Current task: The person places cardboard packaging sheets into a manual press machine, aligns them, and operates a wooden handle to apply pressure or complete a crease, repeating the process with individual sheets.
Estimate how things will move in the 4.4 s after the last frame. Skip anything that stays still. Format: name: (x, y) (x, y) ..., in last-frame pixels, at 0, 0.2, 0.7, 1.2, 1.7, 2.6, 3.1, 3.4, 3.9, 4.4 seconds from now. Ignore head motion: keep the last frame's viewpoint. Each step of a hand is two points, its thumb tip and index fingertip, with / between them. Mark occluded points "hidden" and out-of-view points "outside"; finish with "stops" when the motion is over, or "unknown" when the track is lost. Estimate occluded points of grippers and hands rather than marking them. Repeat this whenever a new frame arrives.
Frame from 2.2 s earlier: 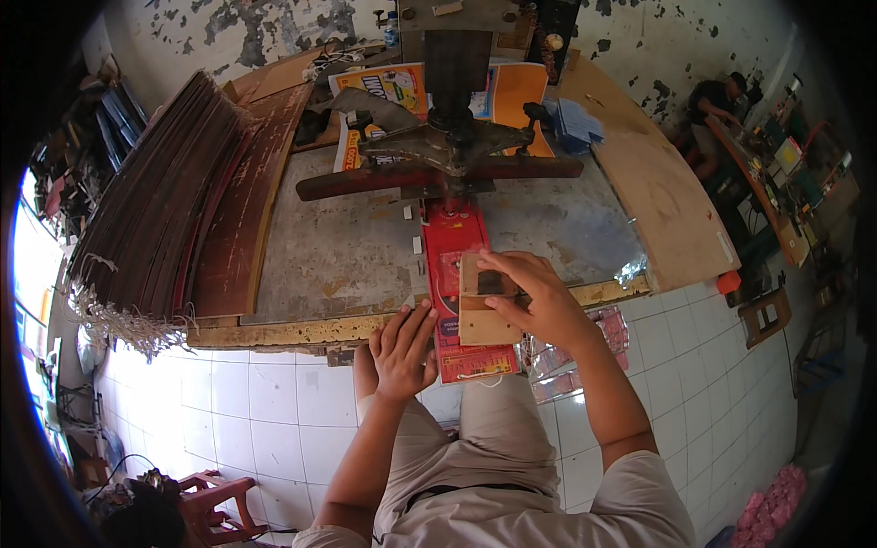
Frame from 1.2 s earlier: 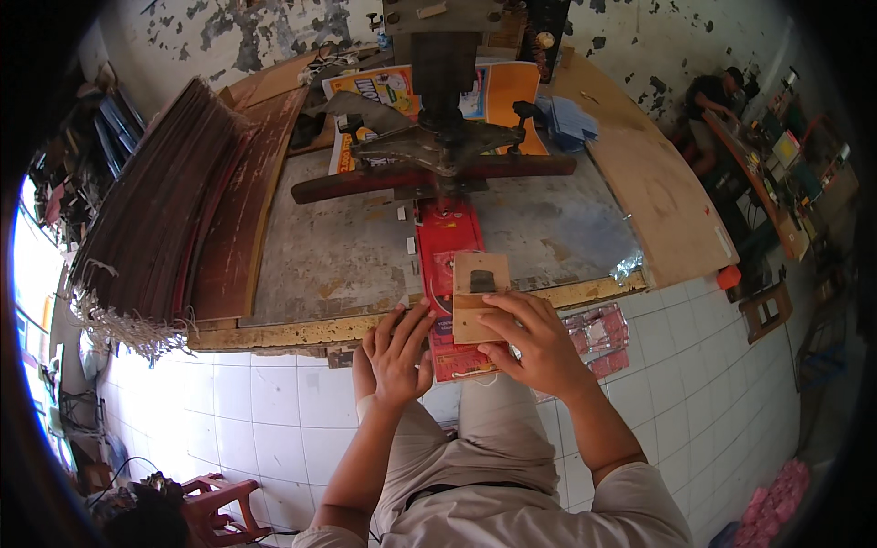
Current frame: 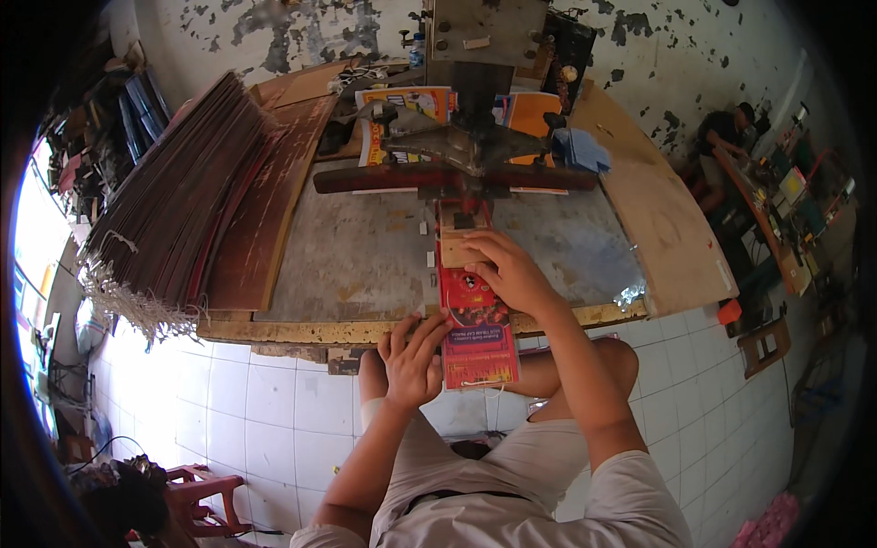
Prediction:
wooden jig block: (465, 241) (467, 243) (465, 247) (463, 247) (462, 246) (463, 244) (471, 263) (596, 271) (668, 266) (668, 266)
left hand: (437, 357)/(447, 322) (438, 357)/(449, 323) (436, 359)/(447, 325) (436, 358)/(447, 325) (435, 361)/(447, 327) (436, 361)/(446, 330) (431, 363)/(438, 330) (426, 370)/(428, 337) stops
right hand: (473, 269)/(469, 246) (473, 273)/(470, 249) (485, 260)/(494, 246) (484, 260)/(491, 239) (473, 276)/(476, 256) (475, 271)/(479, 251) (483, 307)/(490, 284) (597, 312)/(611, 295) (626, 291)/(639, 278) (551, 330)/(548, 305)

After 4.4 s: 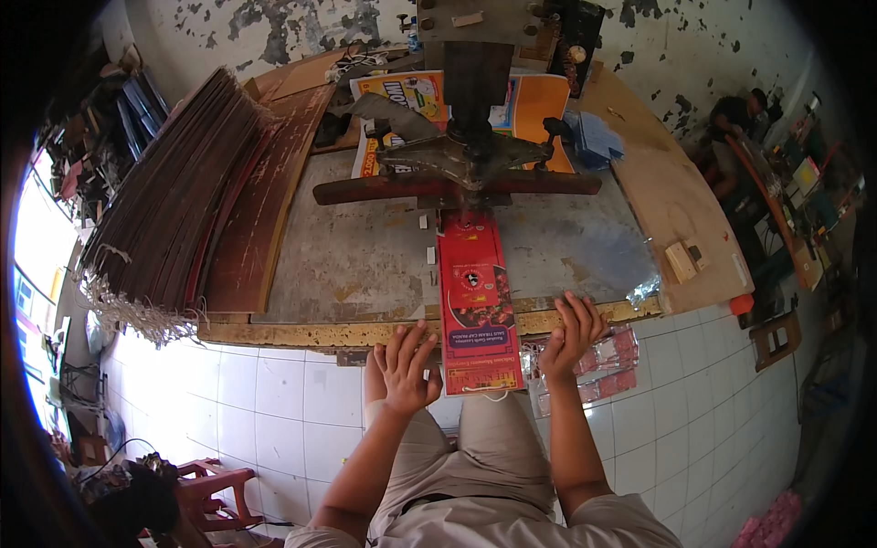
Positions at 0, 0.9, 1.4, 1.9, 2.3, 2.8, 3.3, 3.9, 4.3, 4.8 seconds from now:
red printed packaging bag with string: (477, 297) (474, 296) (470, 292) (468, 283) (484, 273) (480, 254) (472, 246) (470, 254) stops
left hand: (429, 367)/(431, 335) (427, 368)/(427, 335) (407, 239)/(406, 212) (432, 168)/(431, 157) (435, 164)/(435, 152) (443, 171)/(442, 158) (405, 227)/(400, 202) (450, 317)/(446, 281) stops
right hand: (558, 328)/(556, 301) (482, 407)/(492, 365) (479, 396)/(488, 352) (484, 402)/(485, 356) (488, 385)/(490, 339) (483, 340)/(479, 299) (475, 317)/(475, 280) stops

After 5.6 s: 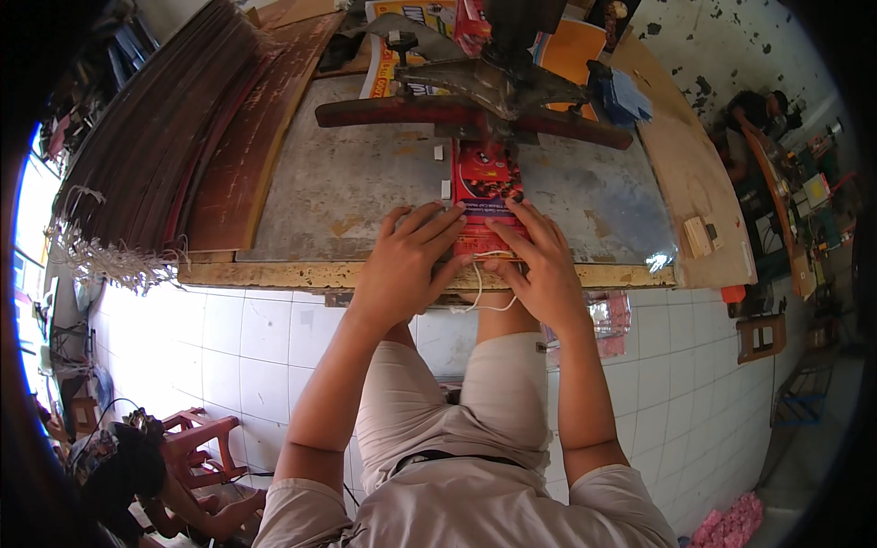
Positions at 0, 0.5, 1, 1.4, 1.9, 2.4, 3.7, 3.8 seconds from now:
wooden jig block: (700, 236) (705, 236) (709, 239) (709, 239) (709, 239) (696, 229) (556, 238) (556, 238)
left hand: (465, 260)/(461, 219) (463, 294)/(462, 244) (471, 293)/(469, 246) (472, 292)/(472, 246) (469, 293)/(469, 245) (461, 293)/(464, 246) stops
right hand: (489, 265)/(493, 222) (662, 235)/(672, 219) (647, 237)/(662, 214) (508, 266)/(514, 224) (548, 254)/(553, 222) (689, 242)/(698, 228) (607, 212)/(618, 187) (607, 213)/(617, 188)

